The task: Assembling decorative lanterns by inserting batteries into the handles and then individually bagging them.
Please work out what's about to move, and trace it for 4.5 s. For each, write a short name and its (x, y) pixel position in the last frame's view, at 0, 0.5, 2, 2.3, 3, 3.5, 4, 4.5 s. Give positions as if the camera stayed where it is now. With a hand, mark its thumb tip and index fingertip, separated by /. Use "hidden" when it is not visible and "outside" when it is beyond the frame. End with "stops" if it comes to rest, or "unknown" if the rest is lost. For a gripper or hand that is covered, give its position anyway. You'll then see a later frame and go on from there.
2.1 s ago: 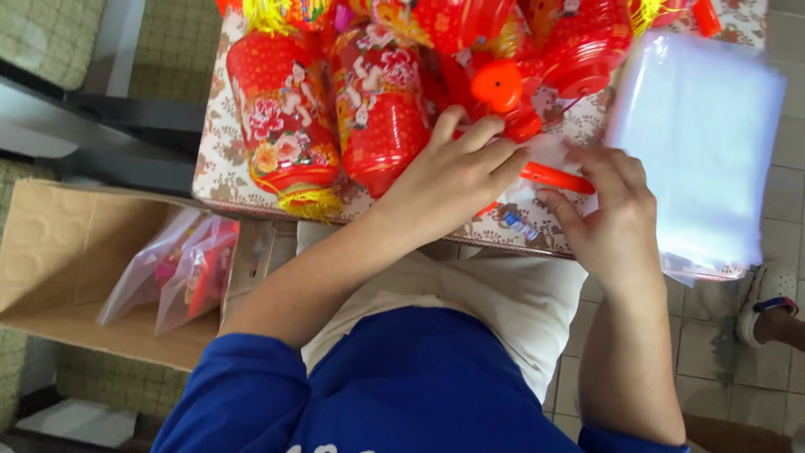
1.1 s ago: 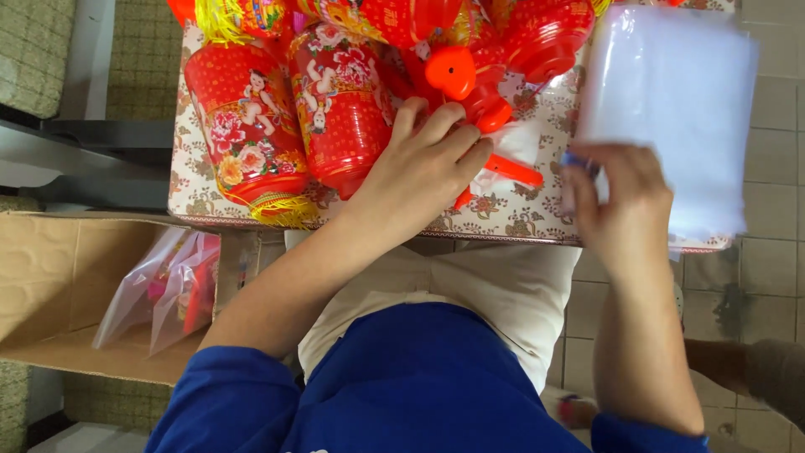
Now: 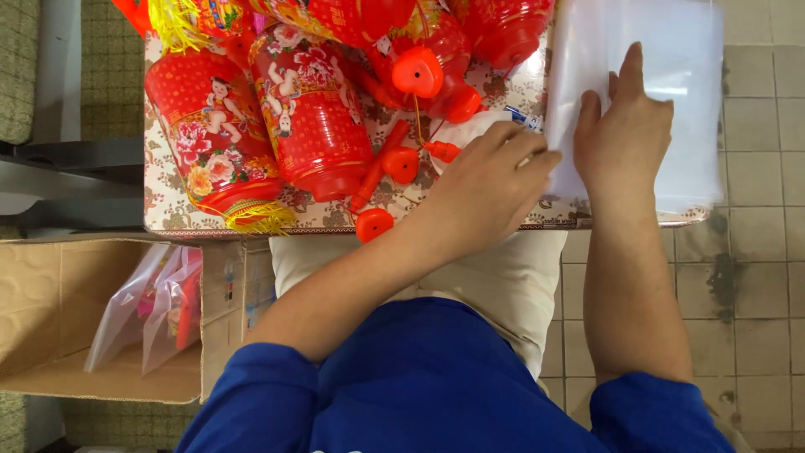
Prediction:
clear plastic bag: (642, 101) (647, 101) (632, 59) (622, 57) (573, 84) (514, 118) (637, 114) (621, 113)
left hand: (535, 176)/(551, 157) (600, 85)/(618, 65) (582, 126)/(595, 70) (604, 102)/(634, 30) unknown
right hand: (597, 97)/(640, 47) (580, 112)/(638, 45) (559, 153)/(601, 93) (567, 145)/(606, 92) (557, 154)/(605, 96) (628, 103)/(642, 73) (707, 152)/(702, 122) (701, 209)/(667, 141)

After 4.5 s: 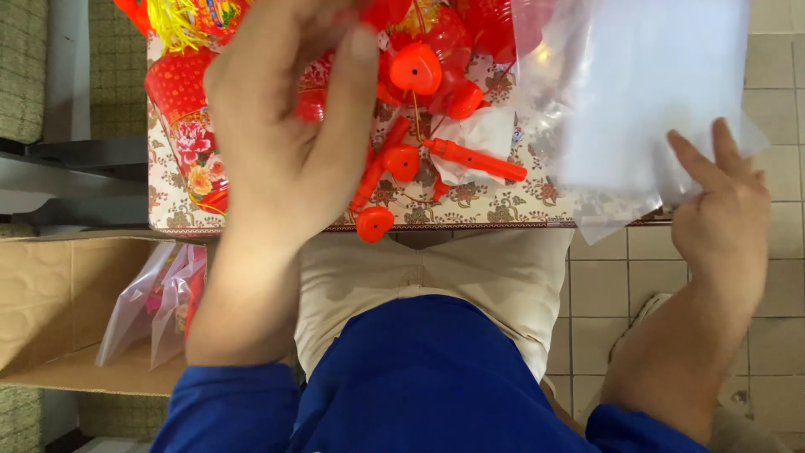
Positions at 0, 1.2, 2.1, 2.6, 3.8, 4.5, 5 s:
clear plastic bag: (629, 107) (641, 116) (637, 124) (638, 121) (665, 134) (655, 131) (657, 128)
left hand: (352, 35)/(371, 5) (430, 162)/(455, 152) (381, 146)/(428, 129) (371, 150)/(424, 126) (390, 150)/(440, 131) (390, 158)/(439, 137) (388, 164)/(439, 138)
right hand: (713, 206)/(677, 136) (625, 151)/(661, 95) (549, 144)/(575, 91) (470, 214)/(502, 178) (588, 115)/(659, 92) (538, 82)/(593, 38) (542, 81)/(594, 35)

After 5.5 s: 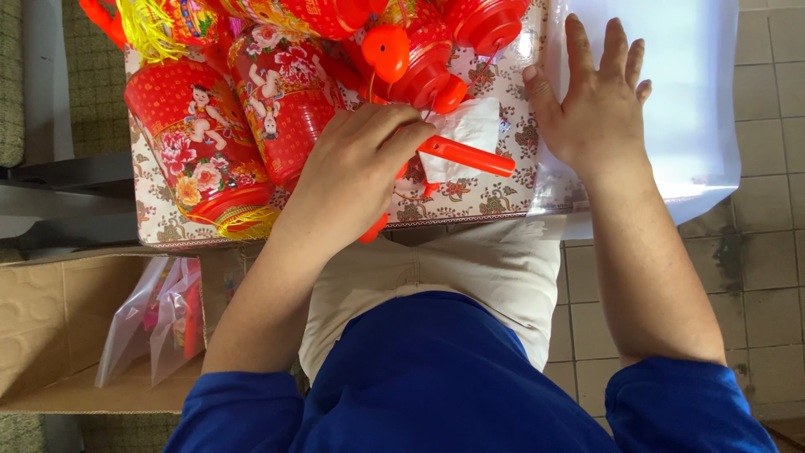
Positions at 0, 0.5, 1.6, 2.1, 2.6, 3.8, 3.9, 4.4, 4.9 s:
red plastic lantern handle: (465, 155) (466, 157) (459, 163) (455, 162) (458, 159) (475, 160) stops
clear plastic bag: (642, 108) (639, 107) hidden hidden hidden (651, 71) stops
left hand: (376, 157)/(429, 129) (380, 157)/(432, 127) (417, 165)/(433, 145) (417, 158)/(433, 145) (415, 162)/(432, 137) (415, 163)/(447, 133) stops
right hand: (531, 71)/(575, 21) (627, 56)/(687, 19) unknown

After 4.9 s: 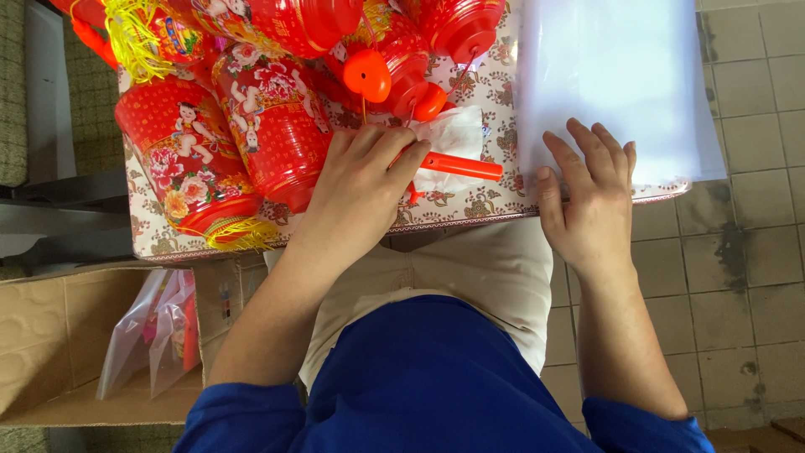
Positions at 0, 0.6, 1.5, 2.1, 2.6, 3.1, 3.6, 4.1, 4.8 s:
red plastic lantern handle: (453, 165) (450, 166) (448, 154) (442, 133) (426, 117) (428, 116) (431, 105) (438, 118) (433, 116)
crumpled white tissue: (449, 142) (449, 142) (449, 142) (449, 142) (449, 142) (437, 154) (530, 129) (548, 105) (495, 117)
left hand: (388, 167)/(421, 141) (384, 168)/(418, 142) (379, 164)/(413, 130) (380, 153)/(401, 121) (374, 141)/(383, 112) (370, 141)/(380, 111) (372, 134)/(384, 104) (398, 141)/(422, 113) (450, 162)/(449, 94)
right hand: (546, 171)/(546, 139) (545, 171)/(545, 141) (546, 166)/(544, 135) (533, 162)/(532, 131) (486, 161)/(477, 142) (455, 168)/(485, 94) (557, 148)/(565, 115) (578, 142)/(568, 73) (513, 158)/(510, 113)

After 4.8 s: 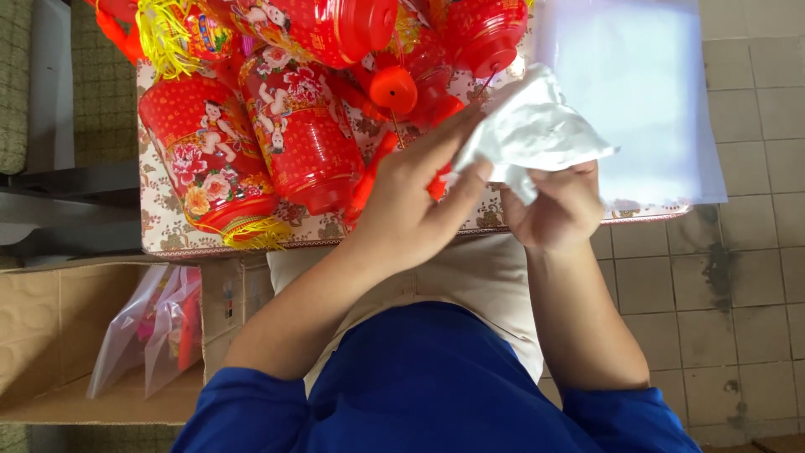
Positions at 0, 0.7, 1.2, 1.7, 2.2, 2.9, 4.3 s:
red plastic lantern handle: (468, 123) (468, 123) (468, 123) (477, 133) (473, 136) (460, 153) (463, 165)
crumpled white tissue: (531, 131) (464, 97) (498, 184) (592, 106) (555, 82) (477, 157) (496, 188)
left hand: (485, 172)/(488, 107) (408, 97)/(433, 98) (442, 212)/(477, 199) (425, 145)/(440, 140) (420, 143)/(429, 151) (441, 142)/(450, 133) (443, 149)/(439, 144)
right hand: (536, 171)/(536, 128) (451, 216)/(441, 176) (504, 185)/(480, 163) (597, 121)/(606, 166) (572, 99)/(577, 135) (484, 155)/(467, 145) (492, 185)/(471, 172)

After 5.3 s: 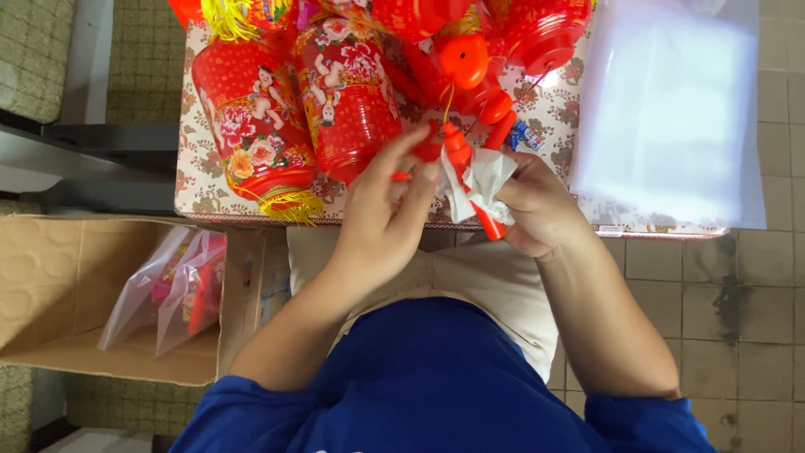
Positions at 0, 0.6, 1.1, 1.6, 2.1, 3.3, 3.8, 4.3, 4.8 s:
red plastic lantern handle: (473, 184) (447, 183) (448, 197) (451, 194) (451, 202) (478, 178) (506, 172) (528, 164) (548, 146)
crumpled white tissue: (481, 184) (449, 192) (457, 181) (461, 176) (461, 186) (497, 211) (534, 216) (576, 185) (605, 157)
left hand: (430, 175)/(432, 146) (468, 244)/(467, 245) (462, 247)/(468, 264) (463, 246)/(474, 245) (472, 248)/(463, 241) (444, 175)/(430, 142) (477, 137)/(452, 95) (436, 97)/(430, 41) (367, 35)/outside
right hand: (468, 176)/(453, 170) (451, 177)/(437, 174) (449, 151)/(433, 152) (454, 150)/(439, 156) (458, 153)/(441, 157) (489, 188)/(468, 206) (532, 195)/(510, 208) (584, 178)/(560, 175) (620, 134)/(591, 156)

